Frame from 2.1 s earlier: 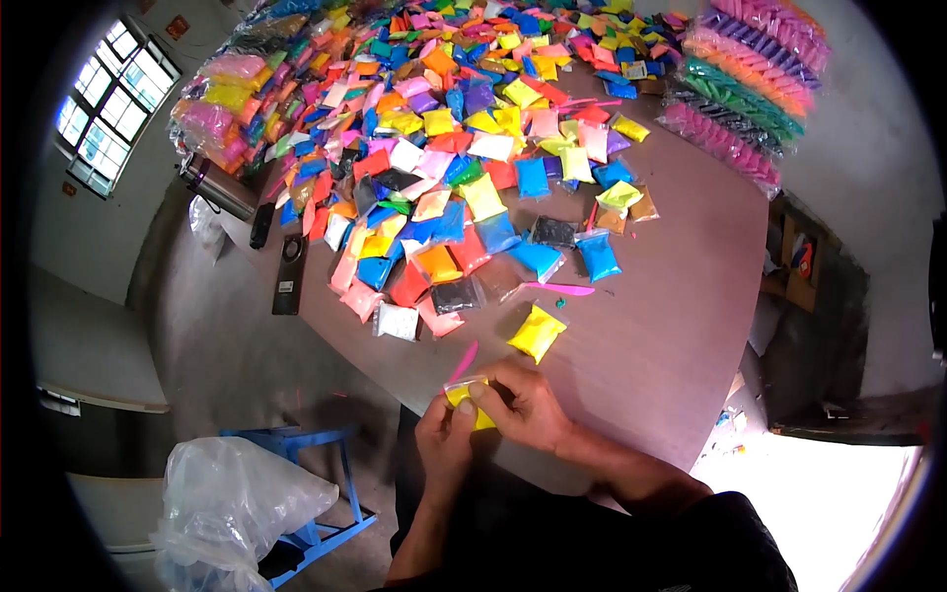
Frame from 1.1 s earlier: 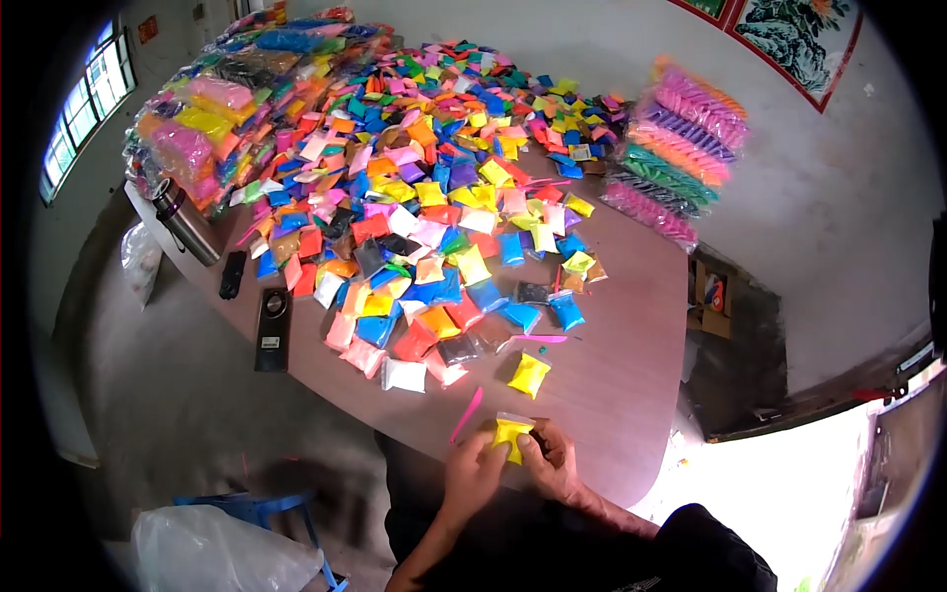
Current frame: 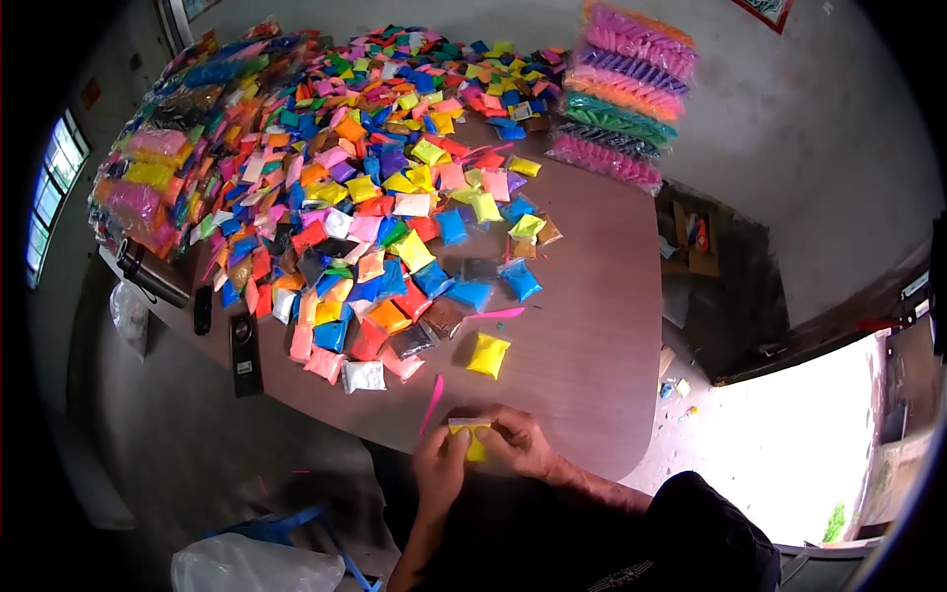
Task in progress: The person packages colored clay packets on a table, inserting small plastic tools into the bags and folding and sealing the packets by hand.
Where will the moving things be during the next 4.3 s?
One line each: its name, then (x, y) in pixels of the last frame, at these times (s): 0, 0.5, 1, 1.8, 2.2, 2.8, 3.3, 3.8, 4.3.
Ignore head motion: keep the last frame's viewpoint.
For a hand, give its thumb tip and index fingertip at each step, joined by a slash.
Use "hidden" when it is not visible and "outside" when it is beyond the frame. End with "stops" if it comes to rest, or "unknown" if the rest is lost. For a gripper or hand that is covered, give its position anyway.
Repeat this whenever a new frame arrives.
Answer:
yellow clay packet: (471, 438) (471, 443) (468, 434) (475, 422) (474, 423) (473, 434) (476, 441) (501, 433) (500, 424)
left hand: (464, 431)/(466, 432) (456, 430)/(462, 428) (466, 433)/(466, 428) (478, 437)/(471, 429) (476, 436)/(472, 427) (466, 431)/(466, 428) (462, 430)/(464, 427) (427, 423)/(417, 416) (418, 425)/(416, 422)
right hand: (479, 433)/(476, 428) (475, 435)/(472, 425) (476, 431)/(472, 418) (482, 420)/(478, 413) (480, 422)/(476, 413) (477, 429)/(476, 420) (477, 434)/(475, 425) (506, 427)/(503, 412) (510, 441)/(509, 417)

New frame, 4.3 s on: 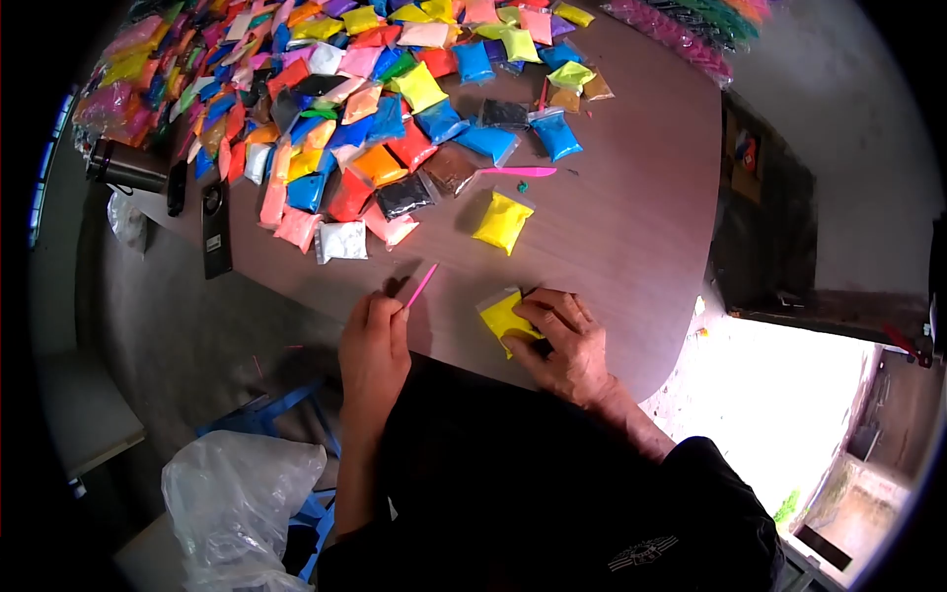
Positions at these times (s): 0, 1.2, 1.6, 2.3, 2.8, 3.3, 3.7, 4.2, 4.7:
yellow clay packet: (507, 318) (498, 318) (503, 323) (510, 325) (516, 324) (555, 262) (546, 263) (521, 350) (522, 360)
pink plastic clay knife: (414, 295) (454, 321) (459, 330) (468, 333) (472, 334) (467, 321) (466, 320) (515, 334) (521, 336)
left hand: (402, 310)/(399, 305) (446, 327)/(443, 316) (453, 331)/(451, 321) (458, 334)/(455, 325) (457, 333)/(458, 328) (454, 325)/(453, 318) (453, 324)/(451, 318) (503, 341)/(498, 333) (514, 339)/(511, 338)
right hand: (516, 342)/(520, 311) (517, 336)/(510, 313) (506, 343)/(507, 315) (497, 344)/(503, 314) (498, 352)/(507, 317) (552, 272)/(567, 245) (547, 311)/(545, 272) (521, 382)/(523, 355) (523, 387)/(524, 365)

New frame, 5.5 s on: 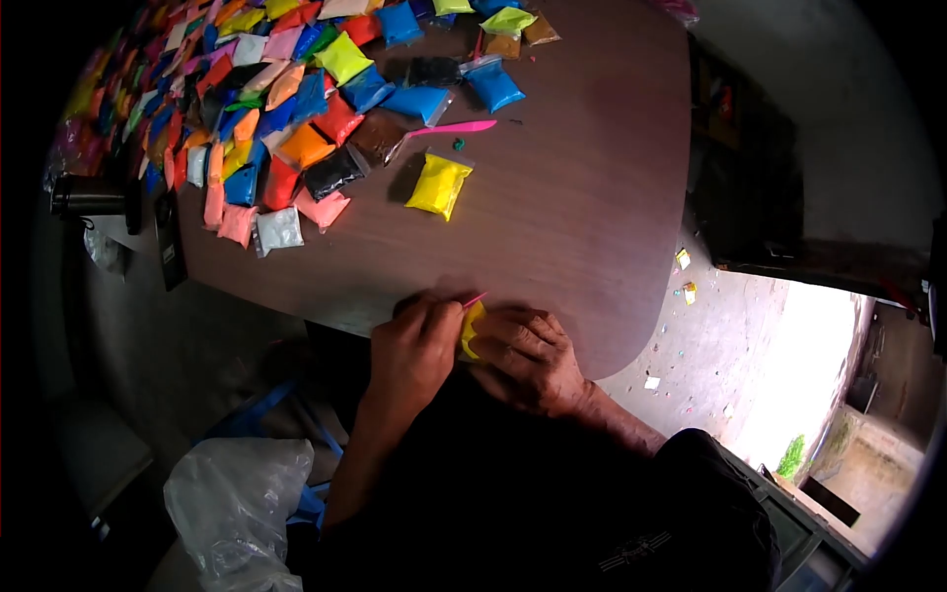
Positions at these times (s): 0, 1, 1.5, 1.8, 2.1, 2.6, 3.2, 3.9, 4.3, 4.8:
yellow clay packet: (473, 332) (472, 329) (473, 330) (466, 334) (470, 337) (473, 336) (471, 336) (463, 340) (450, 336) (434, 318)
pink plastic clay knife: (468, 303) (458, 300) (445, 324) (441, 319) (449, 328) (464, 342) (427, 316) (439, 354) (399, 331) (431, 337)
left hand: (457, 312)/(455, 310) (447, 309)/(441, 307) (437, 332)/(427, 332) (433, 327)/(424, 329) (447, 338)/(438, 342) (453, 351)/(444, 349) (424, 325)/(414, 331) (433, 367)/(422, 364) (396, 345)/(386, 342) (432, 353)/(425, 350)
right hand: (482, 368)/(478, 343) (484, 368)/(481, 344) (482, 360)/(481, 332) (483, 358)/(480, 328) (484, 353)/(483, 321) (478, 356)/(488, 322) (475, 358)/(484, 320) (496, 349)/(470, 322) (482, 349)/(469, 321) (460, 340)/(458, 313)

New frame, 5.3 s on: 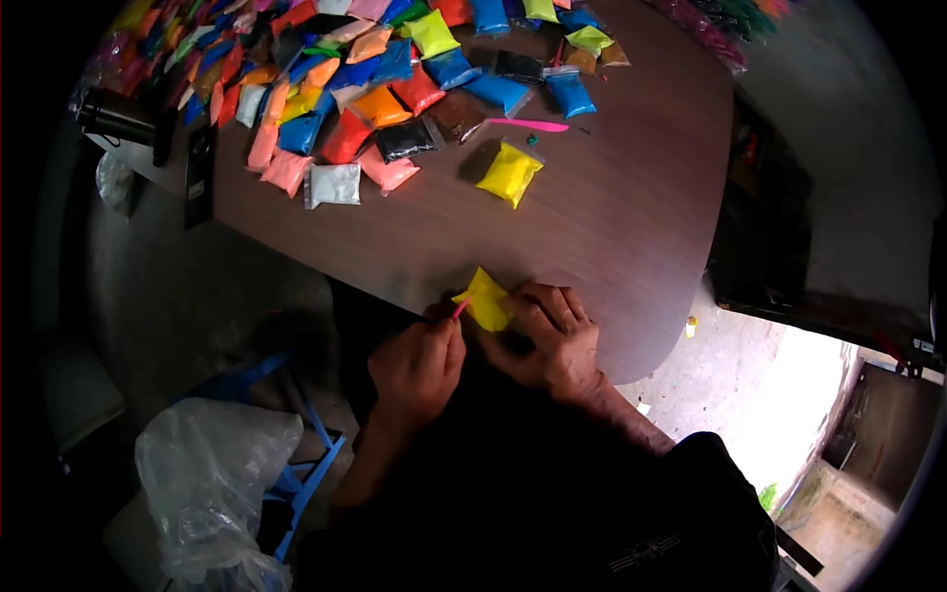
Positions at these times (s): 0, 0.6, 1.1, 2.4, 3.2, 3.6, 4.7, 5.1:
yellow clay packet: (485, 299) (490, 306) (507, 301) (518, 306) (520, 296) (522, 303) (518, 306) (512, 309)
pink plastic clay knife: (457, 311) (444, 297) (432, 286) (481, 288) (536, 301) (496, 269) (457, 287) (459, 307)
left hand: (450, 319)/(445, 325) (472, 341)/(465, 339) (428, 295)/(423, 292) (479, 299)/(476, 293) (522, 311)/(520, 307) (491, 275)/(483, 281) (452, 295)/(446, 298) (459, 320)/(447, 315)
right hand: (493, 327)/(509, 301) (507, 338)/(516, 306) (526, 330)/(537, 302) (550, 306)/(553, 307) (548, 309)/(549, 301) (548, 312)/(553, 311) (545, 312)/(557, 321) (558, 320)/(565, 312)

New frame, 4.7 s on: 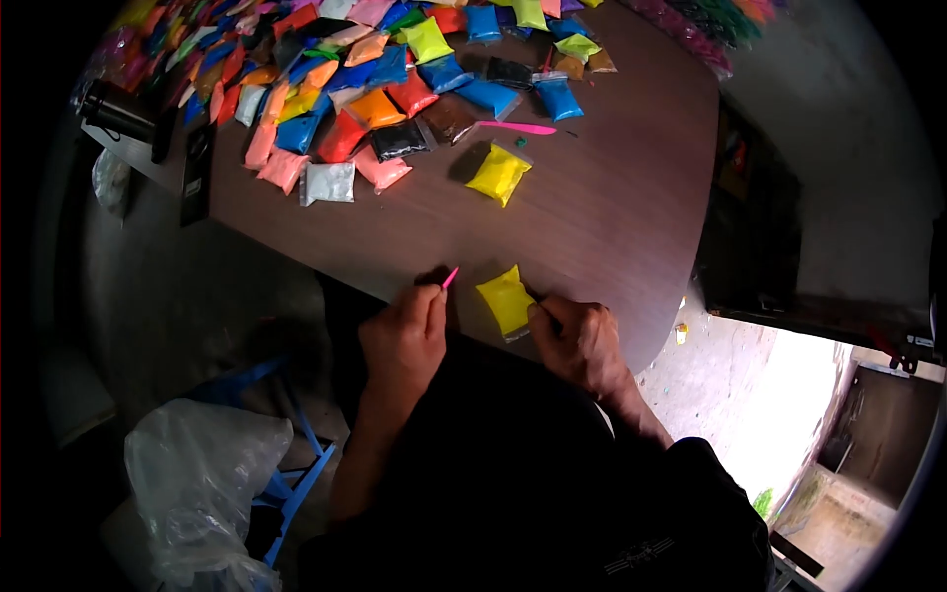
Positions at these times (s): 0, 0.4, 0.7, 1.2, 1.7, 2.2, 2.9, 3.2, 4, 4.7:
yellow clay packet: (507, 302) (501, 305) (495, 302) (497, 312) (502, 314) (499, 315) (489, 315) (488, 314) (492, 314) (542, 205)
pink plastic clay knife: (447, 283) (451, 302) (482, 319) (479, 309) (482, 304) (474, 304) (446, 299) (462, 305) (482, 316) (408, 269)
left hand: (442, 291)/(437, 294) (450, 315)/(438, 310) (476, 331)/(467, 327) (470, 320)/(462, 316) (475, 318)/(465, 317) (461, 318)/(455, 319) (447, 313)/(437, 314) (456, 320)/(448, 317) (471, 329)/(462, 332) (400, 281)/(389, 278)
right hand: (534, 308)/(546, 318) (547, 315)/(554, 307) (517, 316)/(498, 290) (497, 331)/(506, 287) (500, 331)/(515, 294) (495, 334)/(516, 297) (511, 318)/(512, 302) (512, 318)/(513, 302) (512, 320)/(514, 299) (552, 212)/(563, 200)

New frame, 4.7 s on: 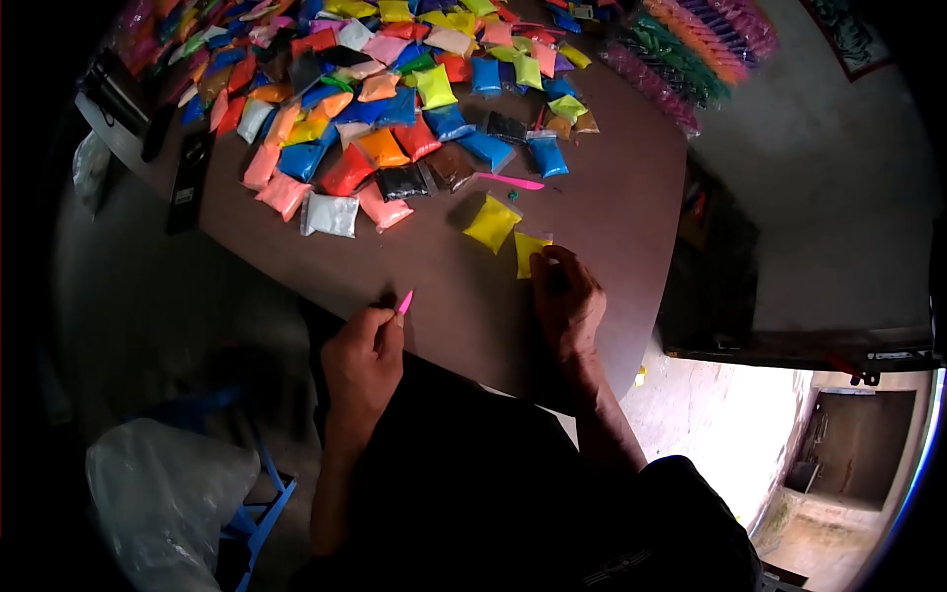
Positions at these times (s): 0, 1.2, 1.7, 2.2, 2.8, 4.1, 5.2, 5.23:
pink plastic clay knife: (402, 308) (400, 292) (380, 275) (362, 280) stops
yellow clay packet: (306, 130) (306, 130) (306, 130) (307, 125) (242, 128) (441, 296) stops
left hand: (399, 318)/(388, 314) (389, 299)/(380, 299) (375, 275)/(361, 266) (314, 142)/(301, 125) (228, 121)/(232, 138) (448, 298)/(444, 304) (446, 303)/(438, 300) (443, 303)/(436, 301)
right hand: (540, 261)/(550, 250) (523, 256)/(544, 244) (533, 256)/(551, 242) (543, 253)/(553, 242) (552, 256)/(560, 243) (460, 282)/(449, 284) (450, 286)/(440, 269) (449, 287)/(440, 270)

